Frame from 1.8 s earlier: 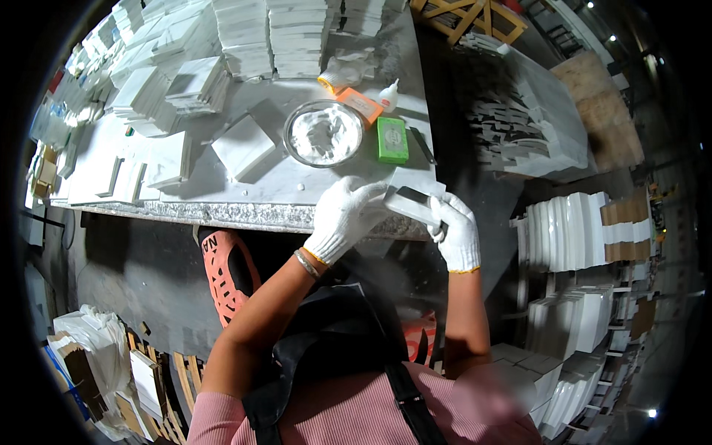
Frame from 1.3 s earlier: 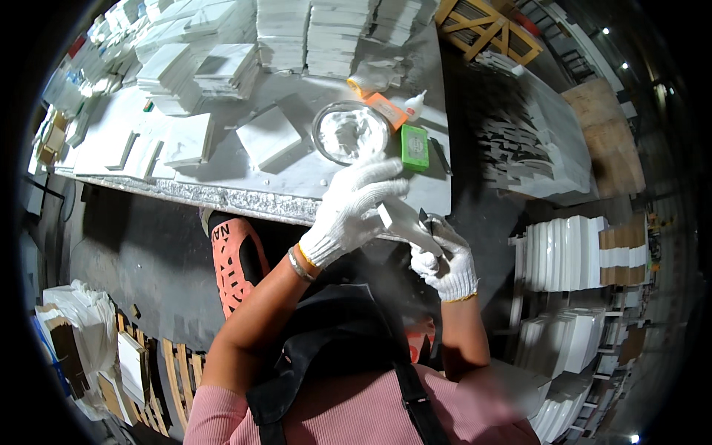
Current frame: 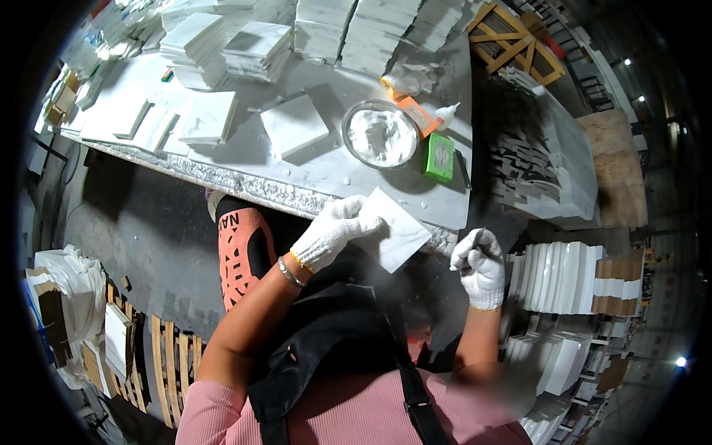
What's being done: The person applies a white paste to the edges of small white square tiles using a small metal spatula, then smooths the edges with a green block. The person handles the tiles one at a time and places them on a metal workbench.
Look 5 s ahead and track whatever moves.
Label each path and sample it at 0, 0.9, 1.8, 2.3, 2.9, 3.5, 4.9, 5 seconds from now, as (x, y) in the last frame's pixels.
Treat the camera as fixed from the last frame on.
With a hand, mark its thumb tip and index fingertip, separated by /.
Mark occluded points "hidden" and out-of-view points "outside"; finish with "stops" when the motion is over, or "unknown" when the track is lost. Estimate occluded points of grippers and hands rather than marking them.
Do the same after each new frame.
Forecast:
white square marble tile: (389, 229) (347, 218) (297, 197) (286, 190) (346, 182) stops
small metal spatula: (479, 244) (383, 240) (367, 160) (357, 139) (394, 148) (399, 150) stops
left hand: (378, 220)/(382, 215) (341, 224)/(345, 211) (290, 203)/(291, 180) (282, 197)/(287, 178) (337, 185)/(343, 176) (343, 182)/(348, 171) stops
right hand: (475, 253)/(472, 237) (398, 239)/(393, 233) (383, 164)/(380, 157) (375, 141)/(371, 132) (410, 151)/(405, 145) (417, 153)/(411, 148) (422, 158)/(416, 151) (419, 152)/(413, 144)

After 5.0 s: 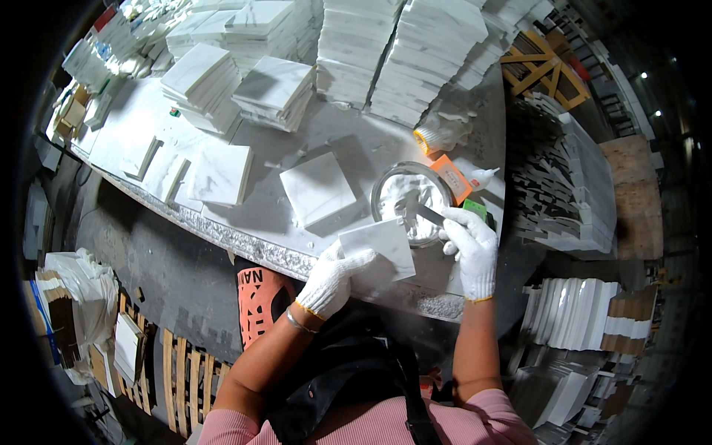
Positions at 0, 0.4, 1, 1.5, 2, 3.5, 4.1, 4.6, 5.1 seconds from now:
small metal spatula: (432, 216) (423, 218) (426, 222) (431, 220) (428, 231) hidden hidden hidden hidden
small white glue bottle: (482, 178) (482, 178) (482, 178) (482, 178) (482, 178) (448, 232) (440, 233) stops
right hand: (451, 223)/(445, 211) (439, 222)/(431, 212) (448, 228)/(442, 217) (452, 229)/(447, 216) (449, 235)/(443, 224) (437, 245)/(441, 224) (431, 246)/(434, 228) stops

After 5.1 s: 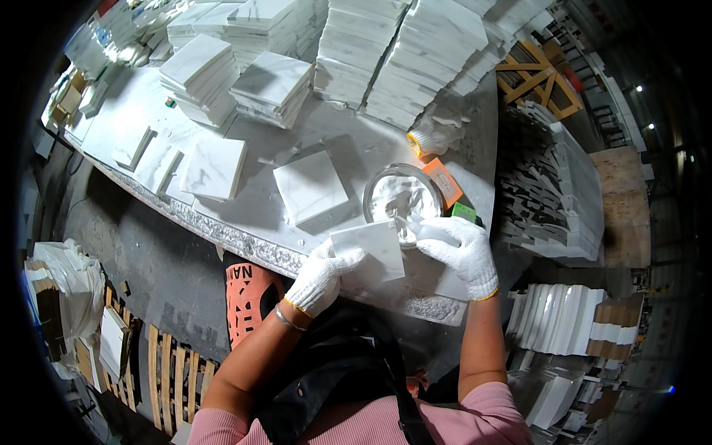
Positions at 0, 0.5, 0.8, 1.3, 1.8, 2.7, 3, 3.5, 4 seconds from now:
white square marble tile: (368, 254) (367, 254) (366, 252) (365, 252) (373, 240) stops
small white glue bottle: (431, 233) (483, 188) (469, 177) stops
right hand: (422, 244)/(425, 229) (476, 192)/(481, 184) (461, 184)/(466, 177) (437, 233)/(446, 218) (431, 221)/(428, 212) (444, 225)/(439, 213) (443, 229)/(438, 216) (445, 227)/(440, 215) (455, 226)/(449, 217)

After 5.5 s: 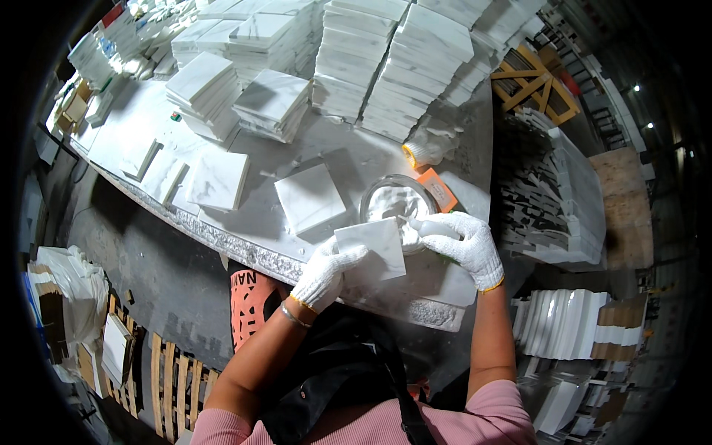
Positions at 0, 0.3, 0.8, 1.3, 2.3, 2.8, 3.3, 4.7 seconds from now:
white square marble tile: (372, 250) (372, 250) (371, 250) (371, 251) (370, 250) (370, 250) (368, 250) (351, 211)
small metal spatula: hidden hidden hidden hidden hidden (438, 229) (438, 229) (398, 198)
small white glue bottle: (434, 230) (432, 230) (432, 230) (432, 229) (431, 229) (480, 185) (463, 184) (461, 182)
left hand: (362, 250)/(370, 237) (361, 249)/(369, 235) (362, 250)/(370, 236) (362, 250)/(370, 236) (362, 250)/(370, 236) (362, 249)/(368, 234) (356, 247)/(362, 237) (363, 203)/(354, 192)
right hand: (427, 243)/(427, 224) (427, 244)/(426, 225) (426, 244)/(425, 224) (427, 243)/(426, 223) (426, 243)/(426, 224) (475, 192)/(480, 182) (467, 197)/(474, 181) (422, 214)/(416, 201)

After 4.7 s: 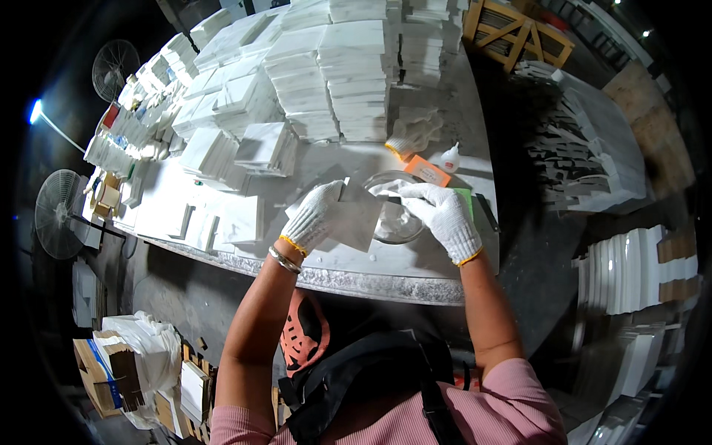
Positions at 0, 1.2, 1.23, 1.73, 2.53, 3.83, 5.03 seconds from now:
white square marble tile: (352, 216) (477, 258) (478, 258) (474, 257) (475, 257) (457, 271) (476, 259)
small metal spatula: (388, 192) (509, 271) (508, 272) (494, 269) (499, 264) (440, 220) (421, 225)
green sanding block: (464, 202) (464, 202) (464, 202) (464, 202) (464, 202) (464, 202) (517, 264)
left hand: (358, 206)/(351, 199) (481, 255)/(495, 226) (478, 259)/(493, 227) (463, 284)/(472, 236) (467, 284)/(472, 237) (467, 282)/(469, 248) (470, 288)/(478, 239)
right hand: (410, 200)/(404, 190) (519, 285)/(517, 276) (517, 284)/(516, 273) (504, 279)/(503, 267) (509, 279)/(507, 262) (458, 231)/(453, 218) (520, 270)/(518, 244)

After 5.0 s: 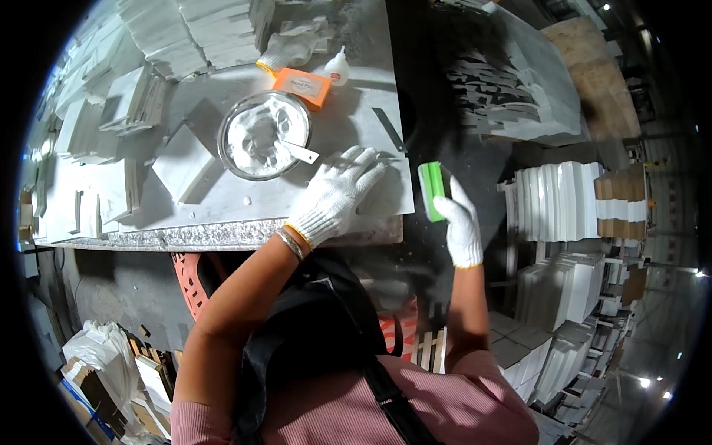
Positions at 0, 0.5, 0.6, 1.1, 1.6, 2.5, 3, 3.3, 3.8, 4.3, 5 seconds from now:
green sanding block: (433, 190) (422, 203) (421, 188) (424, 198) (421, 204) (418, 200) (416, 193) (428, 193) (430, 195) (429, 194) (429, 188)
left hand: (377, 222)/(380, 162) (374, 219)/(379, 164) (376, 219)/(381, 164) (372, 215)/(382, 164) (374, 220)/(380, 165) (371, 219)/(380, 163) (367, 217)/(377, 163) (381, 220)/(377, 163) (373, 221)/(391, 164) stops
right hand: (437, 198)/(434, 167) (419, 208)/(429, 177) (420, 200)/(426, 174) (421, 206)/(426, 178) (415, 213)/(428, 183) (413, 206)/(428, 176) (411, 205)/(423, 174) (428, 199)/(430, 181) (433, 201)/(437, 180) (421, 201)/(432, 179) (421, 197)/(439, 178)

